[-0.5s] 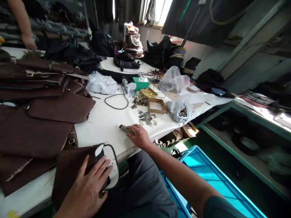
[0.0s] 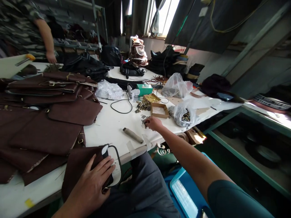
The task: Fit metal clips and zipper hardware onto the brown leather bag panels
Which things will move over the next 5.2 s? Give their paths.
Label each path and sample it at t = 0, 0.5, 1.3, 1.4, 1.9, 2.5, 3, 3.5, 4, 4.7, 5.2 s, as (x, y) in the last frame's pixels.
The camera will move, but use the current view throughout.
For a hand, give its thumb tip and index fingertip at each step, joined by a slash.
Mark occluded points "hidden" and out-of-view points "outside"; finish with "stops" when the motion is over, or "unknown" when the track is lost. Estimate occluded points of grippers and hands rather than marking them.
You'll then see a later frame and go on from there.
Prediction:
tape-wrapped hand tool: (133, 135) (133, 135) (133, 135) (133, 135) (133, 135) (133, 135) (133, 135) (133, 135) (133, 135) (130, 138) (122, 152)
small metal backing plate: hidden (123, 154) (112, 164) (112, 164) (113, 165) (114, 165) (114, 166) (113, 166) (114, 166) (113, 166) (112, 168)
left hand: (113, 185)/(119, 167) (108, 184)/(115, 166) (108, 185)/(114, 167) (108, 185)/(114, 167) (108, 185)/(113, 167) (108, 185)/(112, 168) (108, 185)/(113, 167) (108, 184)/(115, 166) (108, 184)/(115, 168) (109, 184)/(116, 166) (108, 182)/(115, 166)
right hand: (146, 125)/(145, 123) (125, 154)/(125, 146) (115, 165)/(114, 163) (116, 165)/(114, 163) (115, 164)/(114, 165) (115, 161)/(114, 160) (116, 163)/(114, 164) (116, 164)/(116, 162) (117, 171)/(120, 171) (127, 129)/(122, 130) (105, 150)/(112, 156)

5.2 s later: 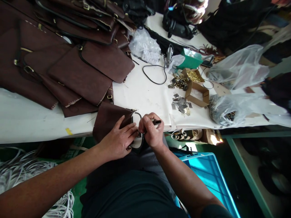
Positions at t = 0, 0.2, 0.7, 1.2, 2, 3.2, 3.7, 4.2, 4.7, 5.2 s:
brown leather bag panel with black piping: (113, 120) (112, 121) (113, 122) (136, 158) (149, 149) (148, 147) (150, 146) (150, 152) (152, 153) (152, 154)
tape-wrapped hand tool: (151, 124) (149, 130) (157, 132) (157, 138) (161, 115) (146, 124) (145, 125) (144, 128) (144, 128) (146, 127)
small metal backing plate: (138, 134) (138, 134) (138, 134) (150, 146) hidden hidden hidden hidden hidden hidden
left hand: (132, 144)/(141, 134) (132, 144)/(141, 134) (133, 145)/(139, 134) (147, 169)/(150, 150) (138, 137)/(138, 137) (139, 133)/(137, 134) (141, 132)/(138, 135) (145, 135)/(139, 135) (142, 133)/(139, 138) (141, 135)/(139, 138)
right hand: (143, 117)/(145, 125) (141, 125)/(144, 132) (148, 128)/(151, 136) (152, 148)/(151, 143) (157, 106)/(157, 115) (160, 102)/(157, 116) (157, 109)/(155, 122) (152, 115)/(153, 129) (152, 119)/(153, 132) (148, 117)/(150, 131)

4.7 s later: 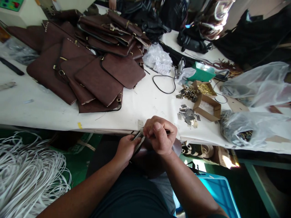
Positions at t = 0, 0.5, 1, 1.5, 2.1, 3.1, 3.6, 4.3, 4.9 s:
brown leather bag panel with black piping: (150, 159) (150, 160) (142, 157) (135, 165) (149, 167) (139, 144) (134, 148) (133, 150) (131, 146)
tape-wrapped hand tool: (145, 133) (148, 133) (143, 104) (160, 97) stops
curly white tape strip: hidden hidden hidden (183, 151) (187, 149) (191, 153) (195, 156) (193, 155) (198, 152)
left hand: (143, 138)/(139, 142) (142, 139)/(139, 142) (136, 144)/(133, 141) (131, 157)/(127, 151) (144, 156)/(146, 155) (145, 131)/(149, 129) (141, 134)/(144, 132) (141, 137)/(141, 133) (143, 136)/(143, 134)
right hand: (152, 123)/(152, 137) (149, 121)/(150, 135) (146, 107)/(152, 111) (201, 149)/(196, 147) (195, 148)/(191, 152) unknown

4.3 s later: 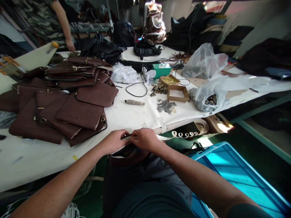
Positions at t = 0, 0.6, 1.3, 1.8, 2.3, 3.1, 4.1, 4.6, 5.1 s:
brown leather bag panel with black piping: (129, 155) (127, 152) (127, 155) (128, 152) (141, 156) (157, 154) (163, 166) (215, 164) hidden
curly white tape strip: (178, 135) (181, 131) (184, 132) (193, 143) (183, 139) (180, 135) stops
left hand: (131, 140)/(131, 137) (132, 139)/(133, 138) (136, 138)/(136, 136) (136, 139)/(136, 138) (139, 143)/(139, 143) (155, 138)/(153, 139) (159, 157)/(159, 151) (140, 136)/(138, 132) (99, 127)/(101, 123)
right hand: (132, 138)/(133, 137) (134, 136)/(138, 136) (138, 136)/(138, 140) (143, 154)/(147, 161) (185, 132)/(184, 139) (181, 136)/(176, 131) (177, 161)/(176, 160) (255, 172)/(245, 173) (183, 134)/(184, 134)

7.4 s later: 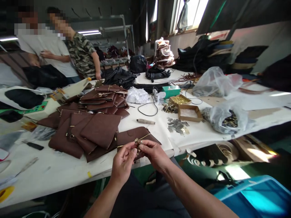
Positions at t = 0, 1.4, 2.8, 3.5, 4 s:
small brass clasp: (137, 145) (142, 153) (142, 147) (145, 151) (146, 153)
left hand: (136, 149)/(135, 143) (138, 152)/(139, 149) (138, 147)/(135, 147) (141, 151)/(143, 149) (143, 154)/(144, 145)
right hand: (139, 146)/(137, 145) (146, 149)/(140, 150) (149, 148)/(145, 146) (147, 152)/(146, 152) (147, 154)/(148, 158)

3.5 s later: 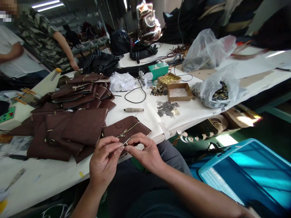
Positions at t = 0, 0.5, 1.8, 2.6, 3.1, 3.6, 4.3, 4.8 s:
brown leather bag panel with zipper: (126, 129) (126, 129) (126, 136) (122, 146) (121, 149) (121, 156) (121, 161) (121, 168)
small brass clasp: (125, 145) (124, 148) (131, 133) (120, 132) (121, 138) (123, 145) (123, 148) (125, 153)
left hand: (121, 146)/(123, 144) (121, 150)/(123, 139) (118, 127)/(116, 124) (113, 137)/(117, 131) (115, 143)/(122, 132) (117, 148)/(124, 136) (118, 152)/(126, 137) (119, 156)/(127, 144)
right hand: (126, 147)/(126, 146) (124, 150)/(127, 153) (130, 133)/(133, 135) (121, 134)/(122, 136) (122, 139)/(124, 142) (124, 146)/(127, 149) (125, 149)/(129, 153) (129, 154)/(130, 157)

